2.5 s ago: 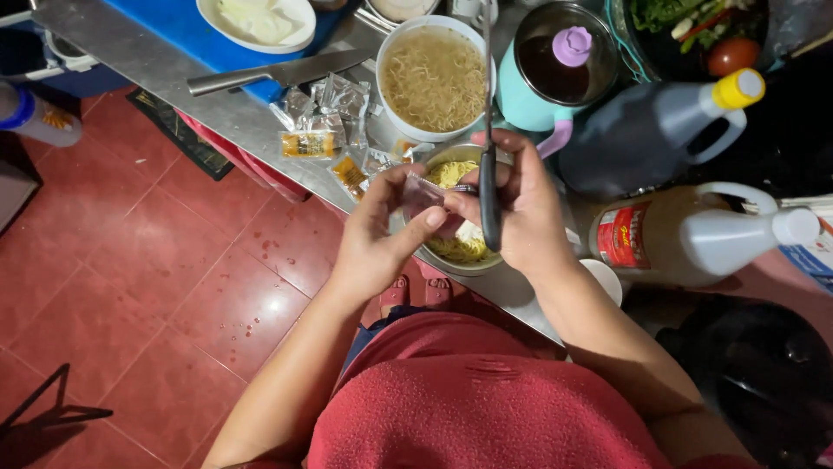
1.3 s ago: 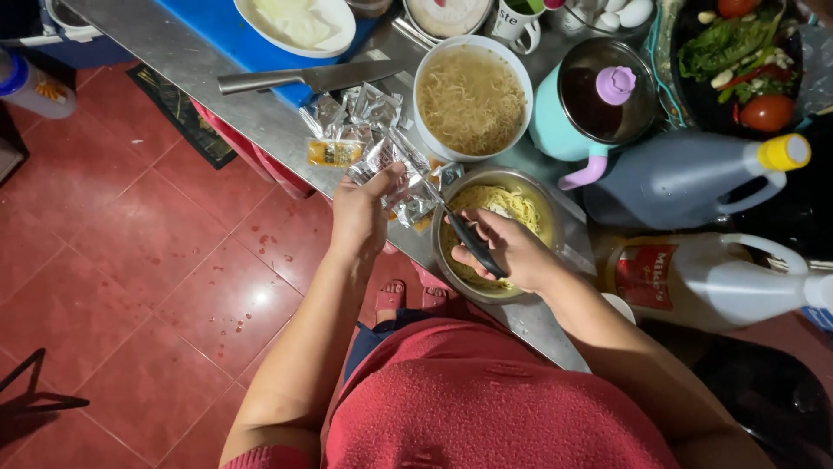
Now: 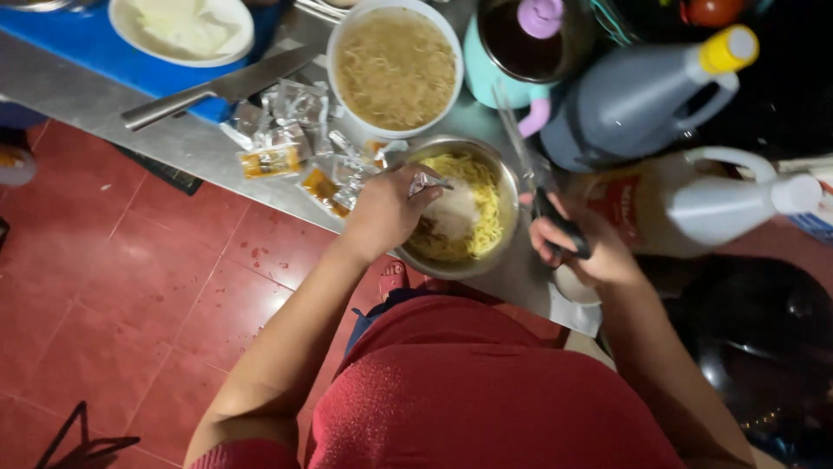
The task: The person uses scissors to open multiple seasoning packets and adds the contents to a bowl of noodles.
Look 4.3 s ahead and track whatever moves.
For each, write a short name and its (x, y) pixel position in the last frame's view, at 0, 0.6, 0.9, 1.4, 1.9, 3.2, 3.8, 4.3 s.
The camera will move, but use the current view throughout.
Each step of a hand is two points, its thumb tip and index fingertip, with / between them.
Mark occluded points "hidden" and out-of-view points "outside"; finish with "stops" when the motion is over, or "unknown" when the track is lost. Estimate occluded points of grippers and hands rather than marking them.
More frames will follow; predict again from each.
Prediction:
black-handled kitchen scissors: (534, 185) (488, 142) (482, 136) (488, 143) (486, 140) (534, 207) (525, 208) (521, 204)
silver foil seasoning packet: (424, 184) (473, 194) (470, 193) (470, 195) (471, 194) (462, 213) (456, 209) (454, 208)
left hand: (436, 189)/(434, 176) (469, 201)/(458, 185) (475, 203)/(462, 177) (465, 200)/(463, 190) (462, 206)/(450, 208) (456, 214)/(448, 218) (450, 207)/(436, 221) (455, 206)/(446, 209)
right hand: (538, 217)/(533, 200) (471, 209)/(501, 152) (468, 197)/(493, 141) (478, 193)/(497, 141) (473, 196)/(494, 144) (512, 250)/(533, 206) (503, 250)/(524, 207) (501, 248)/(522, 203)

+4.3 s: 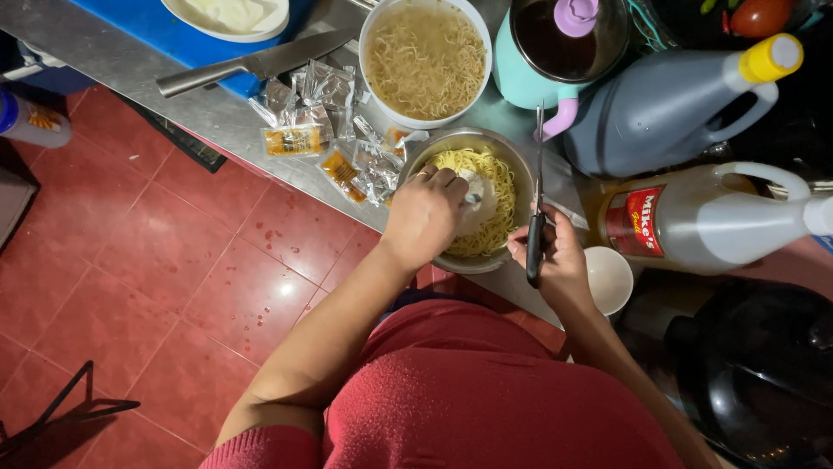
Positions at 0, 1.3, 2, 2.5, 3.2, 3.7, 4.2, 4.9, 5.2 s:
black-handled kitchen scissors: (538, 205) (549, 213) (517, 173) (518, 183) (643, 168) (615, 162) (503, 162) (486, 166) (525, 140)
silver foil seasoning packet: (469, 199) (338, 75) (332, 87) stops
silver foil seasoning packet: (375, 168) (375, 168) (417, 188) (449, 250) (562, 235) (584, 217) (480, 254) (471, 224) (519, 219)
left hand: (470, 199)/(461, 201) (343, 92)/(311, 68) (420, 185)/(407, 159) (424, 239)/(422, 243) (398, 244)/(389, 223) (384, 249)/(380, 234) (452, 246)/(445, 215) (466, 238)/(465, 229) (373, 231)/(353, 203)
right hand: (512, 246)/(538, 204) (519, 252)/(549, 216) (481, 223)/(516, 162) (483, 243)/(511, 189) (591, 225)/(629, 161) (581, 223)/(596, 152) (496, 241)/(506, 164) (476, 229)/(488, 168) (567, 206)/(549, 138)

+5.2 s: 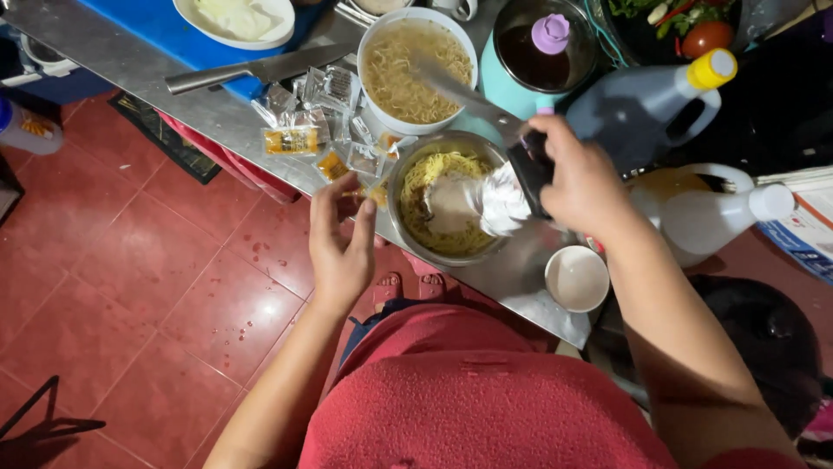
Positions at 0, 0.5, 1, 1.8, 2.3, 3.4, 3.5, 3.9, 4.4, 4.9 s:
black-handled kitchen scissors: (508, 128) (497, 125) (457, 142) (424, 135) (467, 128) (405, 181) (388, 161) (351, 127) (388, 137) (511, 154)
silver foil seasoning packet: (502, 201) (488, 180) (447, 240) (410, 215) (411, 201) (352, 151) (348, 139) (335, 128) (338, 141) (457, 183)
left hand: (367, 201)/(350, 175) (389, 209)/(377, 186) (405, 225)/(397, 200) (399, 213)/(398, 205) (427, 198)/(409, 188) (370, 147)/(358, 142) (361, 137)/(349, 134) (336, 115)/(331, 116) (353, 138)/(342, 130) (463, 196)/(456, 184)
right hand: (545, 189)/(529, 125) (528, 183)/(511, 126) (452, 212)/(455, 145) (415, 197)/(424, 131) (451, 199)/(465, 134) (411, 214)/(420, 213) (390, 188)/(405, 196) (353, 148)/(374, 160) (382, 143)/(404, 165) (487, 206)/(514, 164)

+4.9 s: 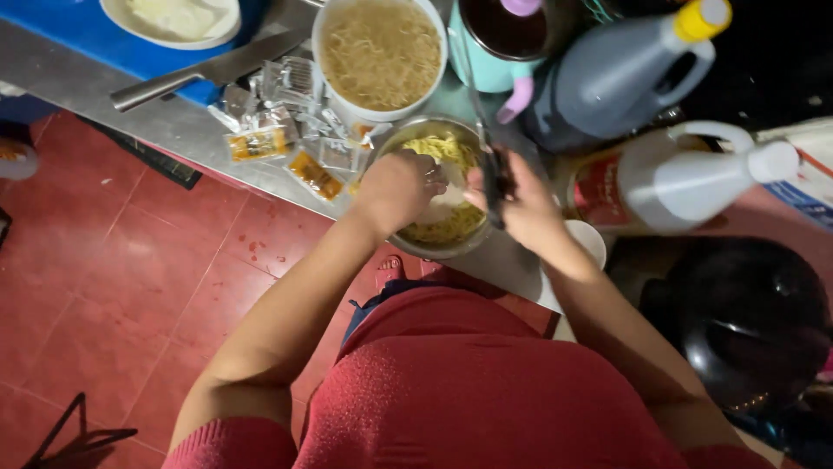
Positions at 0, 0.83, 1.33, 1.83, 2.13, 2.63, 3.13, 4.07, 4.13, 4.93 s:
black-handled kitchen scissors: (483, 138) (459, 117) (475, 108) (474, 114) (457, 117) (455, 117) (460, 118) (469, 114) (461, 120) (488, 112)
silver foil seasoning packet: (431, 175) (442, 173) (444, 162) (439, 169) (440, 172) (441, 172) (445, 173) (439, 169) (438, 169) (457, 166)
left hand: (439, 187)/(431, 175) (442, 172)/(442, 163) (436, 171)/(430, 162) (429, 174)/(427, 165) (438, 176)/(435, 166) (447, 171)/(446, 167) (449, 167)/(447, 171) (438, 175)/(427, 169) (444, 177)/(432, 165) (458, 178)/(438, 178)
right hand: (464, 197)/(488, 147) (453, 181)/(470, 122) (458, 165)/(482, 113) (454, 166)/(476, 114) (444, 178)/(465, 126) (454, 179)/(473, 124) (445, 178)/(470, 123) (449, 172)/(469, 120) (448, 178)/(466, 123) (470, 168)/(491, 118)

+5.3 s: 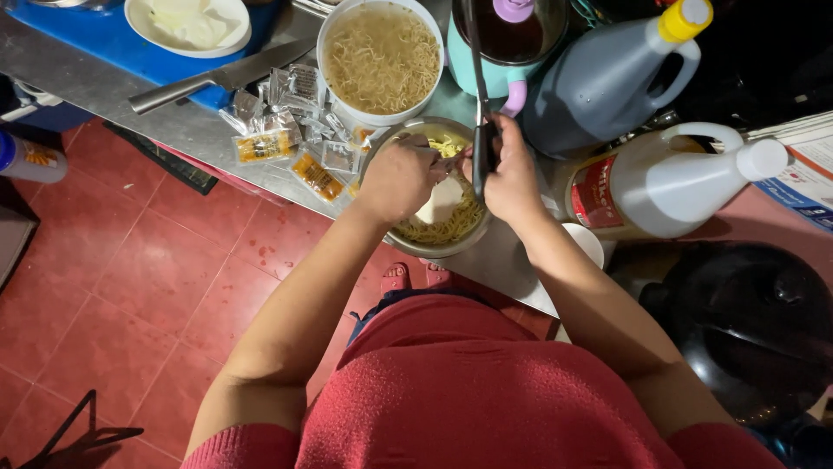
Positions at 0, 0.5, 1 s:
silver foil seasoning packet: (449, 163) (432, 152) (439, 159)

